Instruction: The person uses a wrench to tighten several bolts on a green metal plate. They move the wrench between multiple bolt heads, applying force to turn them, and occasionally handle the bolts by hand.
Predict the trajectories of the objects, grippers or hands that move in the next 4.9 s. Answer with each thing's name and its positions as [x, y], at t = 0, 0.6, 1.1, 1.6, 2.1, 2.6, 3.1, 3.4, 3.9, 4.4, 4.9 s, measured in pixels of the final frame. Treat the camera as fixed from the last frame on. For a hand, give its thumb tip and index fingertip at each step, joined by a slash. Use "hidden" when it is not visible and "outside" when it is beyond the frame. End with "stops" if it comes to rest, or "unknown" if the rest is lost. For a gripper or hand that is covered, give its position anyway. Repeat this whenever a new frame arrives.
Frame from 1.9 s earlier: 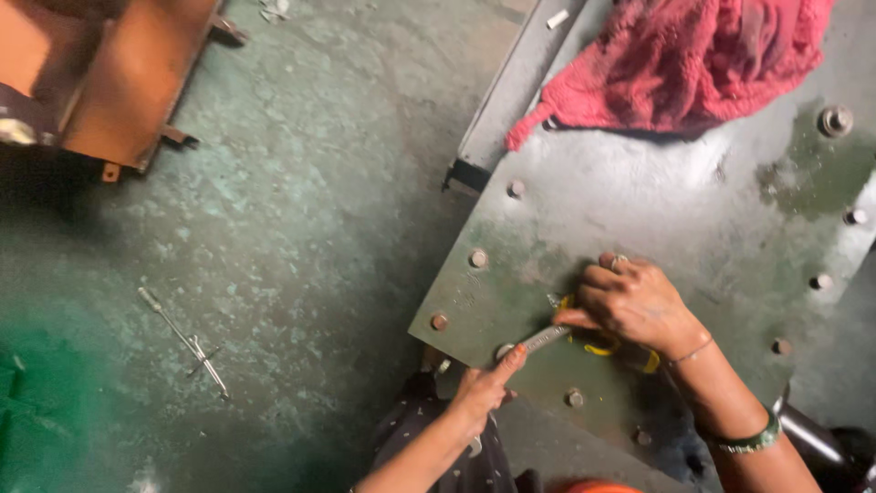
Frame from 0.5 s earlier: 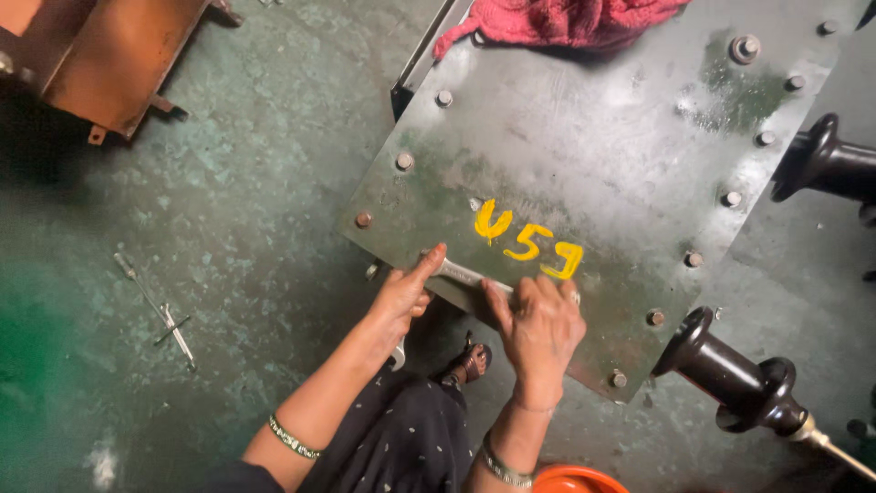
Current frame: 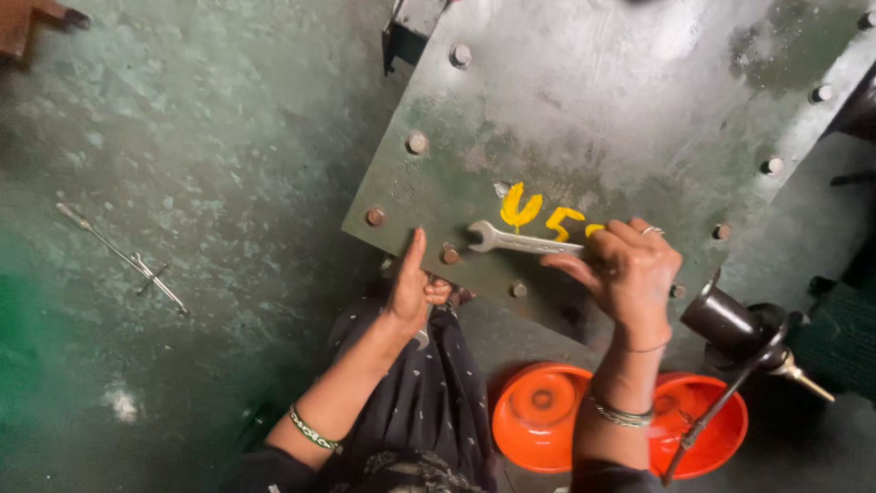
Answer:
large silver open-end wrench: [554, 248] [510, 299] [526, 282] [506, 303] [519, 363] [465, 361] [419, 189] [418, 184] [386, 136] outside [470, 66]
small silver open-end wrench: [423, 329] [411, 349] [428, 335] [417, 332] [391, 363] [319, 334] [307, 227] [308, 199] [321, 97] [305, 77] [345, 82]
rusty hex bolt: [450, 255] [446, 275] [462, 254] [449, 252] [502, 90] stops
rusty hex bolt: [374, 216] [374, 216] [374, 216] [374, 216] [374, 216] [374, 216] [330, 190] [334, 167] [364, 38] [385, 35] [406, 33]
left hand: [422, 239]/[449, 268] [463, 277]/[456, 272] [477, 248]/[476, 257] [462, 255]/[457, 267] [446, 296]/[434, 307] [345, 293]/[364, 298] [339, 198]/[367, 187] [350, 174]/[377, 175] [367, 88]/[393, 101] [389, 6]/[407, 40] [393, 71]/[415, 83]
right hand: [547, 257]/[598, 262] [499, 310]/[540, 314] [501, 288]/[557, 308] [484, 305]/[530, 336] [498, 377]/[535, 424] [462, 371]/[499, 398] [419, 192]/[467, 193] [413, 186]/[457, 187] [382, 137]/[401, 173] outside [470, 54]/[503, 86]

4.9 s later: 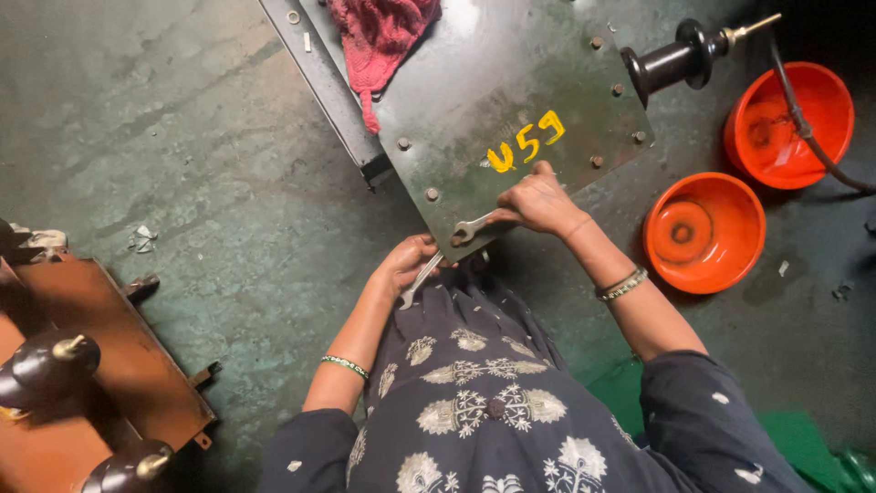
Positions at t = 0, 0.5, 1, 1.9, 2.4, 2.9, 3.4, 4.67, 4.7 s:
large silver open-end wrench: [493, 218] [478, 197] [500, 228] [488, 182] [491, 225] [504, 228] [515, 182] [503, 231] [497, 239]
small silver open-end wrench: [423, 275] [444, 273] [425, 258] [425, 252] [420, 254] [430, 251] [426, 273] [421, 267] [421, 265]
rusty hex bolt: [458, 236] [473, 240] [466, 224] [458, 217] [456, 207] [461, 201] [472, 209] [461, 207] [461, 207]
left hand: [440, 247]/[451, 240] [462, 221]/[476, 233] [457, 193]/[476, 224] [453, 191]/[459, 223] [452, 179]/[447, 215] [451, 178]/[458, 210] [458, 190]/[458, 222] [457, 184]/[452, 215] [457, 183]/[451, 214]
right hand: [491, 215]/[512, 208] [485, 215]/[478, 193] [491, 232]/[514, 235] [472, 208]/[492, 187] [473, 226]/[495, 231] [496, 224]/[514, 241] [498, 202]/[521, 188] [494, 234]/[515, 243] [489, 244]/[509, 253]

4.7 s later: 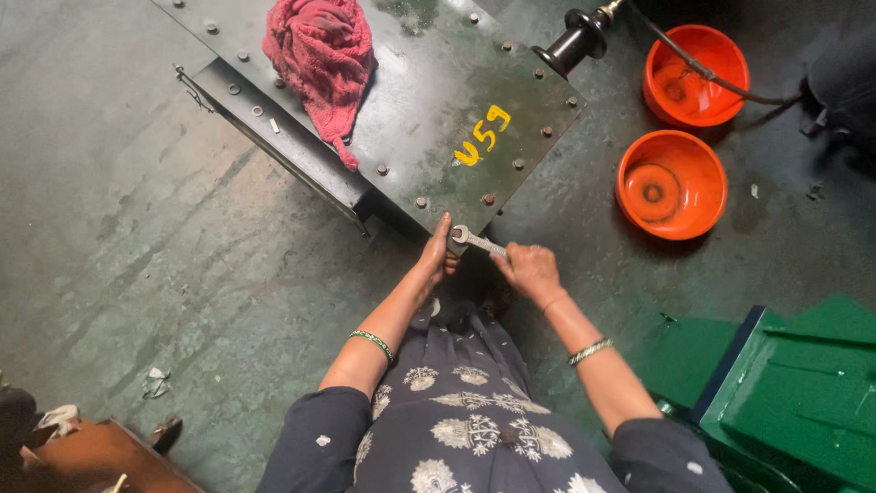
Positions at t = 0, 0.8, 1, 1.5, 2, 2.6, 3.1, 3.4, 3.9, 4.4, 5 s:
large silver open-end wrench: [498, 251] [499, 210] [494, 206] [498, 239] [505, 238] [516, 218] [470, 266] [521, 222] [531, 217] [528, 220] [519, 264]
small silver open-end wrench: [437, 297] [436, 294] [437, 295] [449, 279] [460, 263] [466, 283] [462, 275] [460, 270] [468, 282] hidden hidden
rusty hex bolt: [456, 233] [458, 228] [454, 226] [458, 227] [466, 212] [466, 226] [470, 218] [467, 218] [480, 221] [484, 228] [485, 231]
left hand: [445, 212]/[449, 242] [447, 213]/[455, 241] [461, 222]/[459, 241] [465, 217]/[463, 231] [456, 197]/[467, 216] [453, 205]/[469, 232] [443, 206]/[469, 219] [448, 206]/[470, 227] [466, 209]/[479, 231] [494, 220]/[492, 231] [494, 222]/[494, 230]
right hand: [492, 257]/[513, 260] [498, 219]/[527, 207] [494, 222]/[515, 200] [486, 246]/[514, 245] [507, 240]/[527, 251] [514, 226]/[537, 221] [460, 275]/[455, 277] [522, 241]/[515, 247] [536, 217]/[547, 231] [535, 218]/[558, 224] [523, 263]/[532, 283]

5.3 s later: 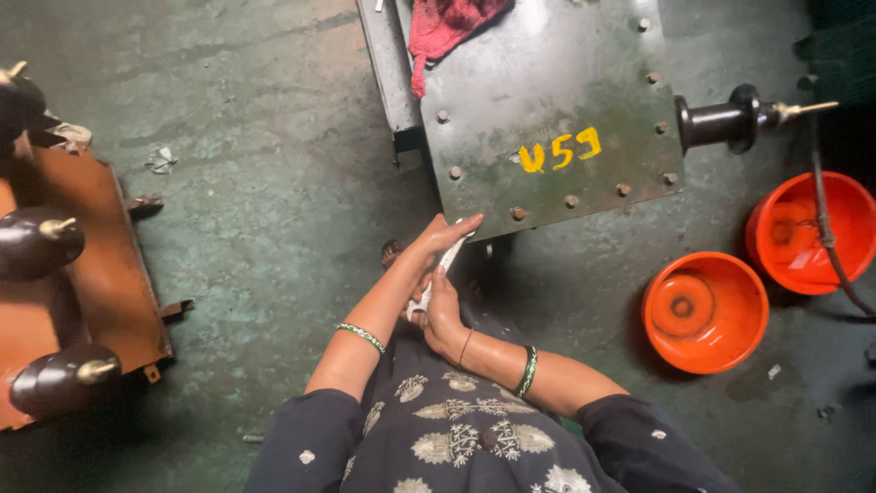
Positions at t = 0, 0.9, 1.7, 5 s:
large silver open-end wrench: [441, 270] [487, 265] [502, 264] hidden
left hand: [478, 219]/[472, 223] [482, 221]/[475, 217] [452, 185]/[457, 224] [505, 182]/[484, 205]
right hand: [450, 265]/[431, 282] [486, 266]/[500, 287] [502, 259]/[506, 281] unknown

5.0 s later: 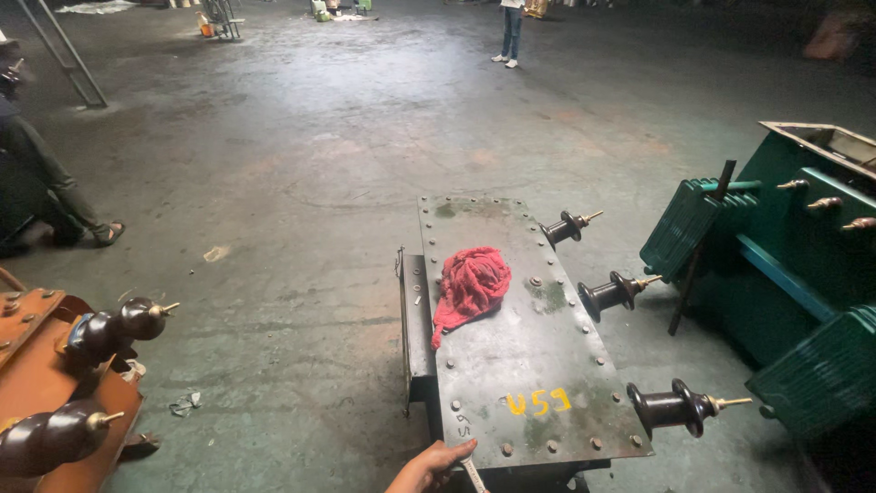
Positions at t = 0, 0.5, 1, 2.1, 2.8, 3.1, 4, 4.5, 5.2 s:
large silver open-end wrench: hidden hidden hidden [499, 457] [508, 468] [505, 474] [508, 470] [510, 446] [465, 462]
rusty hex bolt: [446, 454] [446, 454] [446, 454] [446, 454] [469, 474] hidden hidden hidden [434, 420]
left hand: [478, 439]/[463, 465] [473, 442]/[465, 459] [487, 477]/[483, 482] [436, 429]/[446, 461] [483, 479]/outside [480, 480]/outside [472, 455]/[469, 467] [480, 447]/[475, 480] [426, 398]/[428, 431]

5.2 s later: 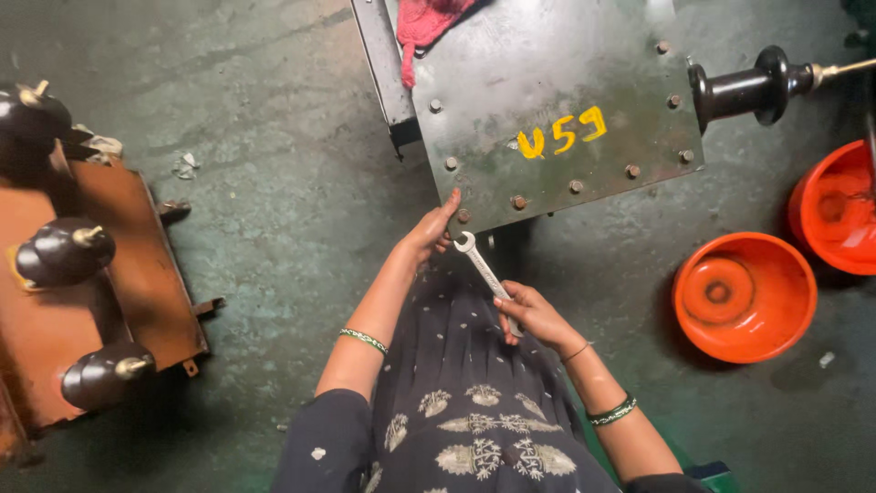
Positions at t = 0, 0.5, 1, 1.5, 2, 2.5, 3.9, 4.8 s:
large silver open-end wrench: [491, 281] [497, 264] [499, 250] [483, 250] [533, 243] [533, 229] [498, 272] [506, 254]
small silver open-end wrench: hidden hidden [443, 235] [445, 229] [447, 224] [440, 216] hidden hidden
rusty hex bolt: [463, 215] [467, 222] [485, 196] [503, 185] [489, 171] [489, 171] [483, 218] hidden
left hand: [454, 191]/[456, 225] [460, 198]/[461, 232] [501, 192]/[494, 195] [522, 183]/[516, 176] [474, 167]/[477, 184] [481, 193]/[482, 204] [508, 185]/[504, 170] [497, 188]/[481, 209]
right hand: [494, 298]/[496, 302] [500, 277]/[502, 286] [499, 254]/[507, 282] [480, 248]/[472, 273] [537, 252]/[537, 274] [538, 230]/[555, 250] [491, 265]/[496, 292] [492, 261]/[491, 277]

